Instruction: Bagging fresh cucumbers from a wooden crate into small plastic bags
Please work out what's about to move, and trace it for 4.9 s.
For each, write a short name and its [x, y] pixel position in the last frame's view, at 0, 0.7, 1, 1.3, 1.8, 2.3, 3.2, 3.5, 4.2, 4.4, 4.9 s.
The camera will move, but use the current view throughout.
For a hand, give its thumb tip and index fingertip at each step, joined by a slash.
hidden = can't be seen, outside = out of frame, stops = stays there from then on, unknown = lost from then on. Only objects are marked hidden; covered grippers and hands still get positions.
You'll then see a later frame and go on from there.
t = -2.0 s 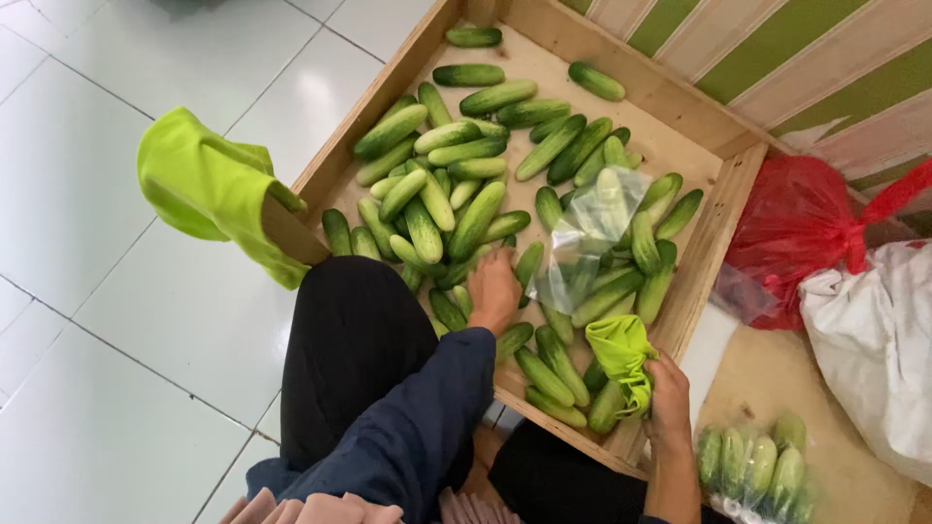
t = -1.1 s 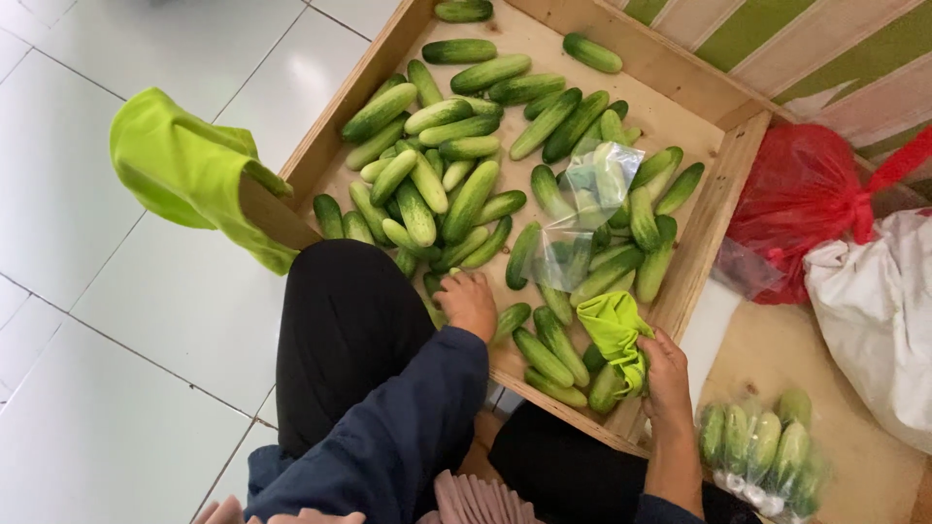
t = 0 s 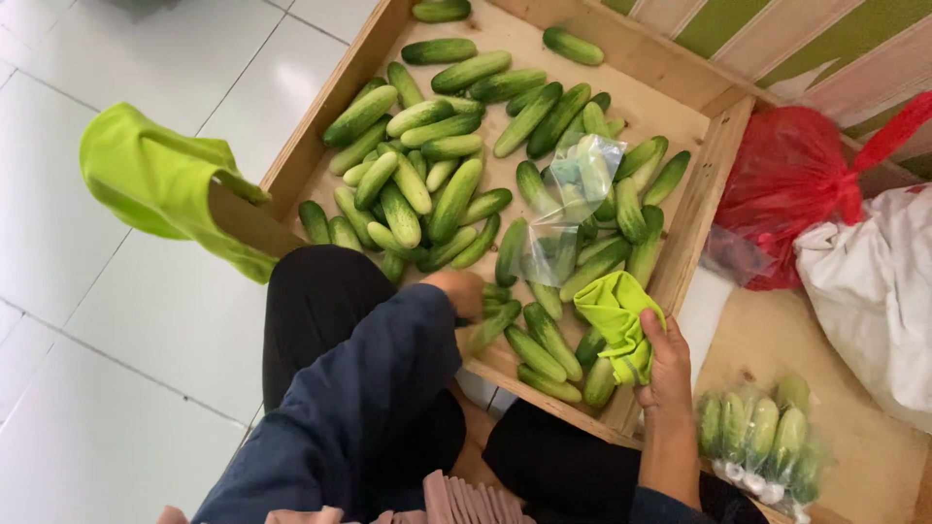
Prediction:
small lime-green wiping cloth: [619, 320] [570, 314] [579, 322] [581, 329] [577, 336] [553, 363] [530, 307] [549, 302] [532, 329] [535, 331] [558, 332]
short dark green cucumber: hidden [546, 317] [559, 324] [574, 332] [570, 326] [556, 326] [531, 323] [538, 331] [540, 319] [541, 316] [543, 308]
left hand: [479, 305]/[473, 309] [566, 332]/[569, 311] [570, 336]/[574, 313] [574, 347]/[581, 318] [578, 338]/[583, 314] [564, 295]/[573, 290] [537, 290]/[554, 292] [544, 292]/[561, 300] [533, 290]/[544, 280] [531, 304]/[534, 297] [532, 284]/[542, 282]
right hand: [648, 308]/[644, 306] [574, 312]/[587, 276] [590, 306]/[585, 282] [611, 310]/[620, 290] [602, 300]/[581, 299] [586, 314]/[570, 313] [531, 342]/[528, 306] [554, 304]/[553, 277] [537, 329]/[548, 301] [544, 313]/[538, 292] [585, 321]/[579, 303]

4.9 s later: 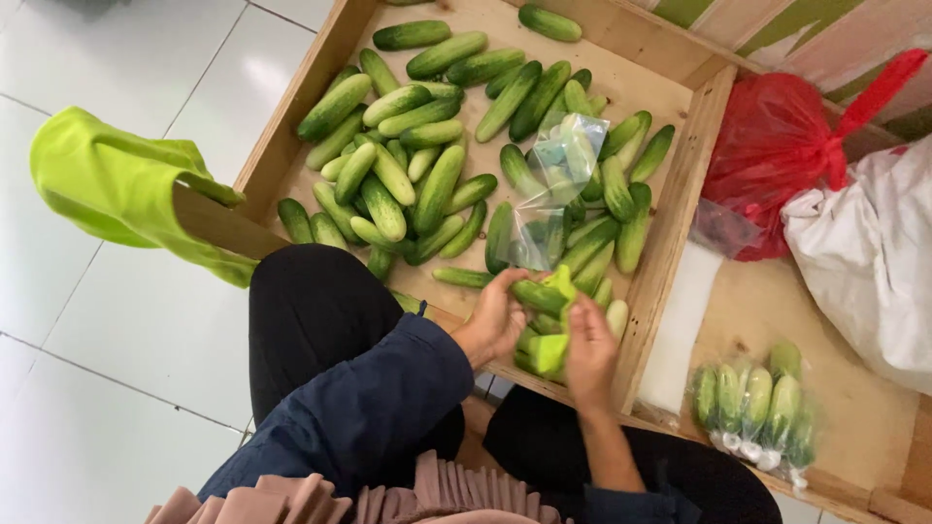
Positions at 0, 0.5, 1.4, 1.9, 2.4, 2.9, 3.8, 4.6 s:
small lime-green wiping cloth: [553, 320] [524, 291] [552, 312] [575, 334] [617, 330] [590, 330] [562, 345] [593, 339]
short dark green cucumber: [537, 297] hidden hidden [569, 328] [589, 321] [568, 328] [554, 350] [566, 326]
left hand: [525, 272]/[535, 269] [548, 286]/[570, 293] [552, 281]/[567, 283] [577, 349]/[580, 304] [576, 340]/[574, 313] [573, 338]/[581, 311] [568, 324]/[571, 314] [568, 337]/[558, 310]
right hand: [580, 308]/[574, 290] [521, 323]/[512, 310] [548, 309]/[576, 273] [611, 287]/[596, 285] [661, 297]/[648, 296] [614, 292]/[606, 292] [587, 299]/[580, 275] [638, 298]/[634, 293]

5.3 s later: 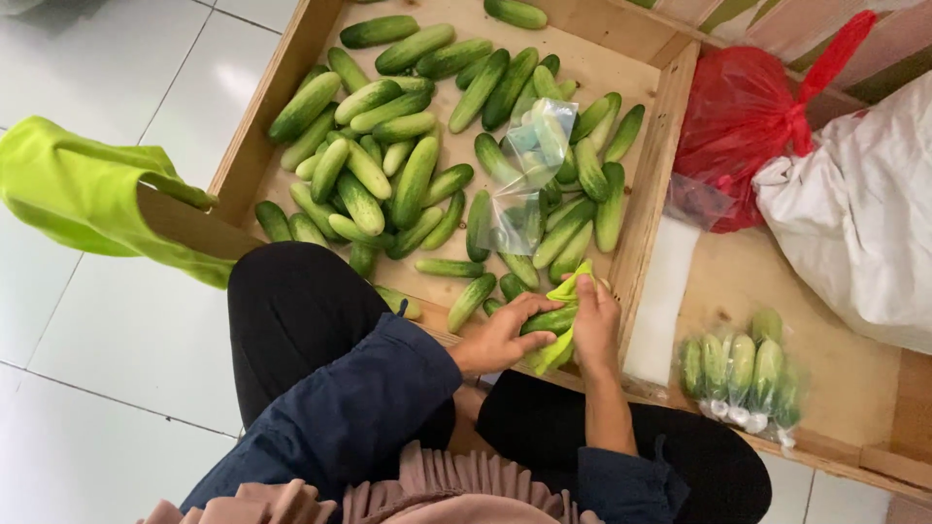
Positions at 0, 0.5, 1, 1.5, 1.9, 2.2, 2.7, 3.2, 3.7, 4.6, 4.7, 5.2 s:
small lime-green wiping cloth: [564, 317] [561, 336] [544, 349] stops
short dark green cucumber: [550, 320] [539, 295] [546, 296] [547, 302] [573, 310] [578, 317] [575, 309] [580, 318] [572, 305] [561, 304] [557, 305] [551, 295]
small clear plastic bag: [527, 176] [527, 176] [527, 176] [531, 181] [524, 205] [528, 226] [518, 243] [513, 263] [496, 260] stops
left hand: [554, 337]/[561, 304] [539, 299]/[538, 277] [532, 277]/[525, 274] [490, 245]/[493, 249] [528, 256]/[526, 259] [544, 283]/[537, 289] [534, 294]/[519, 298] [544, 283]/[560, 302] [515, 265]/[512, 274] [523, 272]/[526, 277] [527, 276]/[534, 277] [532, 277]/[536, 297]
right hand: [578, 277]/[559, 279] [574, 306]/[587, 299] [558, 287]/[560, 279] [558, 291]/[559, 281] [584, 288]/[576, 284] [569, 287]/[580, 289] [539, 295]/[579, 286] [550, 304]/[580, 282] [558, 321]/[574, 273] [548, 313]/[563, 292] [544, 310]/[555, 291] [548, 303]/[571, 263]

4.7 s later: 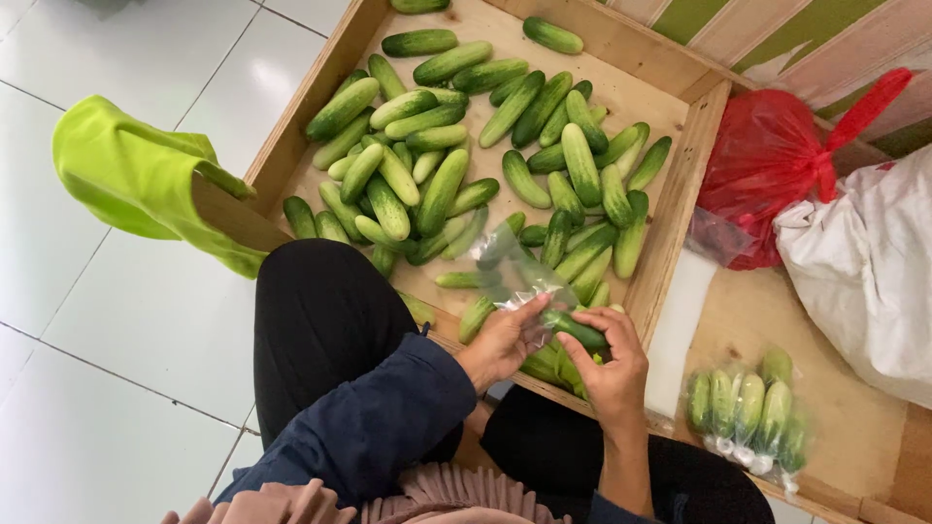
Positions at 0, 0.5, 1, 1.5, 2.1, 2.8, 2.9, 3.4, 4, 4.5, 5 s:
short dark green cucumber: [577, 329] [573, 319] [557, 312] [534, 315] [543, 327] [540, 351] [537, 359] [530, 369] [509, 398] [506, 389] [498, 389]
small clear plastic bag: [514, 279] [516, 277] [504, 283] [525, 312] [576, 320] [560, 285] [563, 288] [587, 303] [582, 348] [576, 331] [571, 346]
left hand: [546, 297]/[552, 298] [551, 299]/[553, 319] [564, 314]/[567, 339] [578, 324]/[586, 363] [565, 344]/[565, 318] [586, 364]/[580, 358] [585, 376]/[571, 371] [586, 359]/[575, 369] [579, 403]/[547, 402] [577, 354]/[548, 377] [577, 364]/[539, 379]
right hand: [564, 334]/[576, 316] [569, 327]/[595, 289] [549, 333]/[568, 293] [581, 322]/[578, 312] [611, 303]/[605, 295] [558, 321]/[562, 317] [566, 309]/[567, 308] [611, 303]/[610, 316] [626, 298]/[630, 300] [600, 318]/[601, 313] [639, 364]/[608, 317]

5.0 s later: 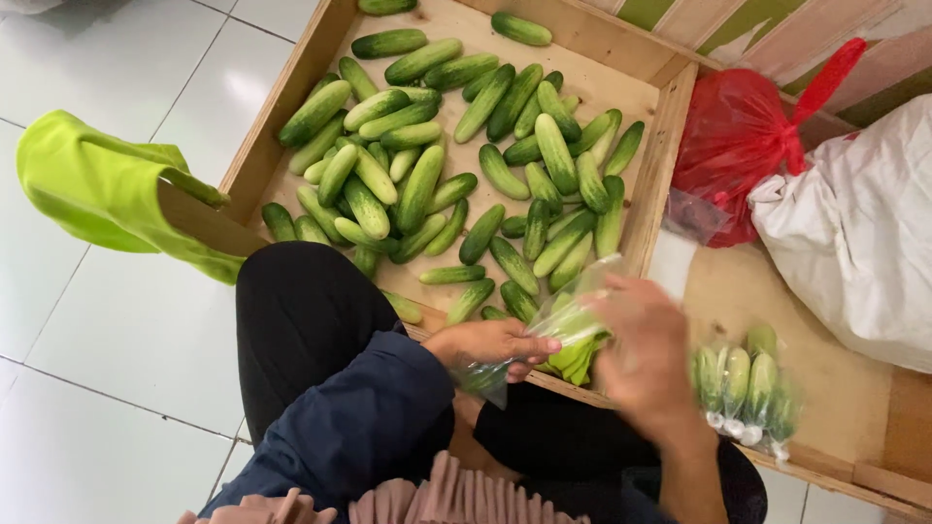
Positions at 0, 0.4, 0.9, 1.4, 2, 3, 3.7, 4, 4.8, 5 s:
short dark green cucumber: [484, 377] [478, 375] [506, 356] [533, 338] [532, 342] [528, 340] hidden hidden [519, 347] [522, 355]
small clear plastic bag: [550, 329] [524, 366] [545, 362] [537, 329] [543, 324] [542, 326] [540, 327] [548, 327] [531, 326] [533, 333]
left hand: [560, 347]/[525, 365] [547, 387]/[502, 380] [546, 363]/[559, 358] [547, 317]/[553, 298] [549, 321]/[545, 307] [544, 308]/[531, 308] [538, 312]/[540, 312] [541, 312]/[551, 311] [539, 313]/[545, 292] [541, 314]/[551, 297]
right hand: [618, 342]/[584, 298] [556, 363]/[546, 349] [569, 336]/[566, 359] [557, 310]/[544, 314] [549, 329]/[548, 311] [547, 327]/[564, 293] [553, 327]/[588, 288] [551, 326]/[557, 307] [552, 318]/[547, 298] [552, 313]/[547, 297]

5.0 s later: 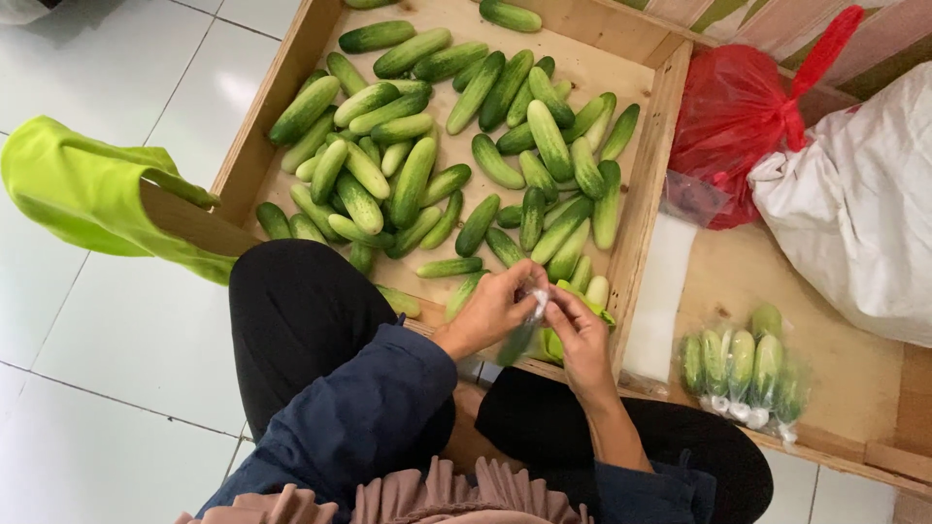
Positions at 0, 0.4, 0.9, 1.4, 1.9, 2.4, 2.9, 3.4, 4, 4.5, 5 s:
small lime-green wiping cloth: [562, 332] [562, 332] [562, 332] [562, 332] [562, 332] [562, 332] [562, 332] [562, 332] [557, 331] [556, 295] [530, 269]
short dark green cucumber: [515, 342] [549, 307] [691, 362] [762, 386] [815, 404] [787, 390] [790, 394] stops
small clear plastic bag: [526, 320] [560, 302] [707, 361] [833, 433] [820, 410] [790, 395] [791, 398] stops
slim green cucumber: [449, 266] [449, 266] [449, 266] [449, 266] [449, 266] [449, 266] [449, 266] [449, 266] [445, 224] [492, 265] [513, 293]
left hand: [538, 302]/[547, 285] [576, 324]/[583, 294] [699, 393]/[742, 335] [793, 401]/[820, 408] [775, 431]/[784, 407] [767, 428]/[777, 412] [732, 398]/[742, 381] [522, 263]/[532, 250] [451, 264]/[447, 258] [478, 266]/[486, 264] [538, 316]/[536, 299]
right hand: [548, 301]/[543, 285] [586, 301]/[586, 301] [755, 357]/[757, 362] [836, 431]/[848, 427] [827, 421]/[842, 421] [798, 421]/[803, 399] [796, 384]/[804, 373] [573, 306]/[575, 298] [559, 335]/[561, 332] [576, 287]/[575, 281] [527, 290]/[539, 264]

